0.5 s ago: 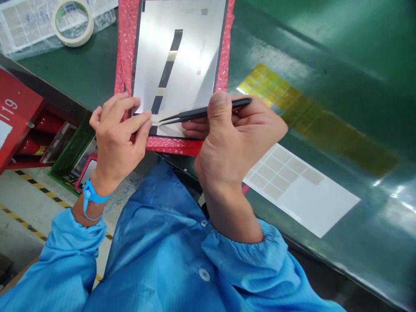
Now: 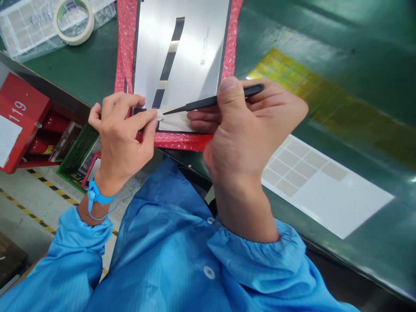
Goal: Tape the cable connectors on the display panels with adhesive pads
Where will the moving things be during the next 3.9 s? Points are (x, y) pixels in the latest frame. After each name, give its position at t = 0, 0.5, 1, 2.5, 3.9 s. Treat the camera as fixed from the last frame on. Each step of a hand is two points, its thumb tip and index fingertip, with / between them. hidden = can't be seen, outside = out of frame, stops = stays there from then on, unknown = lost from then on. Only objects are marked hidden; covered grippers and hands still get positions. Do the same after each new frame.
black tweezers: (212, 101) (228, 104) (230, 98) (236, 94) (188, 97)
stack of display panels on pink bubble wrap: (179, 57) (179, 57) (179, 57) (179, 57) (158, 73)
left hand: (154, 118)/(155, 120) (164, 115)/(160, 128) (158, 110)/(155, 118) (146, 116)/(155, 111) (133, 55)/(130, 73)
right hand: (233, 66)/(219, 96) (245, 79)/(236, 97) (246, 71)/(232, 97) (256, 66)/(231, 94) (213, 33)/(214, 69)

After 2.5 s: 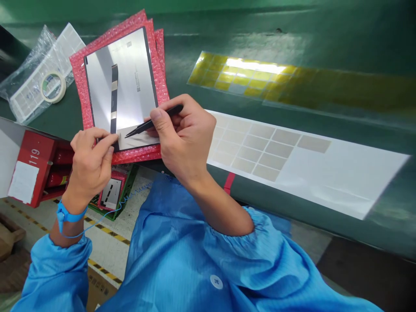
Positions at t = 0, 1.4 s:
black tweezers: (153, 122) (144, 122)
stack of display panels on pink bubble wrap: (122, 89) (115, 112)
left hand: (110, 147)/(119, 140) (96, 106)/(101, 115)
right hand: (150, 106)/(156, 121) (140, 79)/(152, 99)

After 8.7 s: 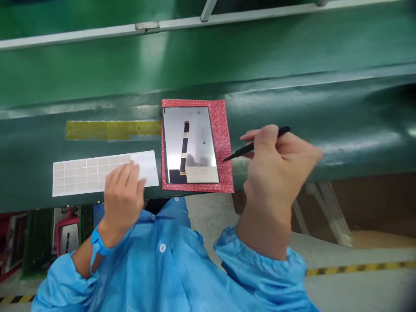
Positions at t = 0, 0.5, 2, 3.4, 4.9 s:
black tweezers: (213, 157) (159, 172) (147, 121) (232, 141) (234, 141)
left hand: (144, 181)/(140, 166) (144, 190)/(145, 187) (124, 146)/(126, 138) (185, 178)/(190, 163) (186, 179)/(196, 165)

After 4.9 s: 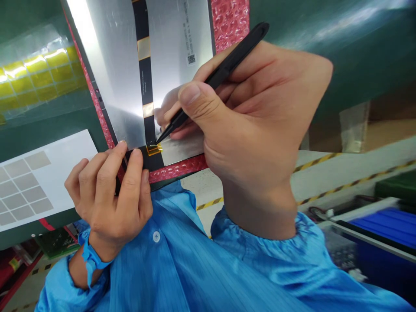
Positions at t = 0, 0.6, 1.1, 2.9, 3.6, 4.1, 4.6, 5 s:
black tweezers: (211, 84) (233, 83) (219, 92) (162, 123) (15, 237) (6, 181) (4, 176) (9, 151)
small yellow tape piece: (154, 149) (154, 151) (141, 159) stops
grey adhesive pad: hidden hidden hidden hidden hidden (44, 188) (47, 188) (56, 172)
left hand: (140, 175)/(146, 153) (141, 175)/(150, 154) (140, 176)/(159, 163) (148, 181)/(119, 169) (21, 245)/(42, 244) (56, 202)/(26, 185) (57, 203)/(27, 184) (49, 202)/(19, 184)
right hand: (166, 82)/(177, 96) (186, 70)/(203, 96) (192, 74)/(196, 100) (138, 124)/(154, 112) outside/(29, 210) outside/(18, 167) outside/(16, 165) unknown

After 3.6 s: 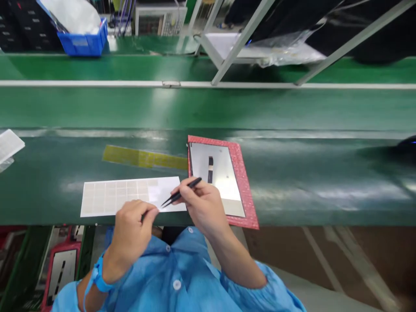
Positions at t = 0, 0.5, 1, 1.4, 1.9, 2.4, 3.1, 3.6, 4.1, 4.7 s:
black tweezers: (181, 192) (169, 174) (164, 172) (199, 165) (266, 176) (267, 177) (257, 183) (256, 181) (256, 181) (268, 184)
grey adhesive pad: hidden (151, 189) (153, 190) (179, 182) (239, 192) (238, 195) (229, 202) (230, 199) (230, 197) (227, 200)
left hand: (151, 206)/(156, 214) (149, 202)/(144, 183) (153, 202)/(146, 182) (148, 199)/(144, 180) (212, 205)/(221, 195) (213, 207)/(220, 194) (218, 211)/(226, 197) (218, 211)/(225, 198) (220, 212)/(231, 203) (218, 214)/(226, 201)
right hand: (179, 183)/(179, 188) (161, 168)/(166, 172) (153, 166)/(160, 171) (198, 153)/(195, 163) (260, 166)/(263, 173) (253, 168)/(261, 175) (240, 178)/(247, 178) (240, 174)/(245, 178) (241, 174)/(245, 178) (254, 180)/(255, 181)

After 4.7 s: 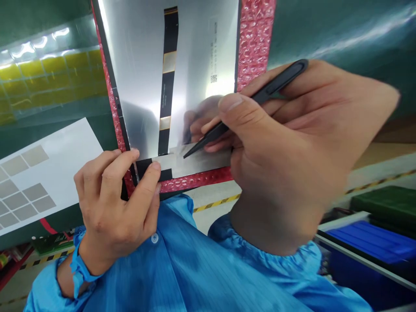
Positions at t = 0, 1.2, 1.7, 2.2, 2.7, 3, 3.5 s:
black tweezers: (245, 108) (223, 119) (213, 125) (166, 96) (85, 46) (101, 33) hidden
display panel on pink bubble wrap: (174, 71) (174, 71) (157, 104) outside outside outside hidden
grey adhesive pad: (165, 162) (153, 168) hidden hidden hidden hidden hidden
left hand: (152, 188)/(160, 169) (148, 178)/(125, 131) (155, 111)/(146, 112) outside outside (79, 114)/(79, 98) (54, 103)/(49, 70)
right hand: (216, 101)/(217, 110) (216, 98)/(224, 110) (212, 116)/(222, 115) unknown

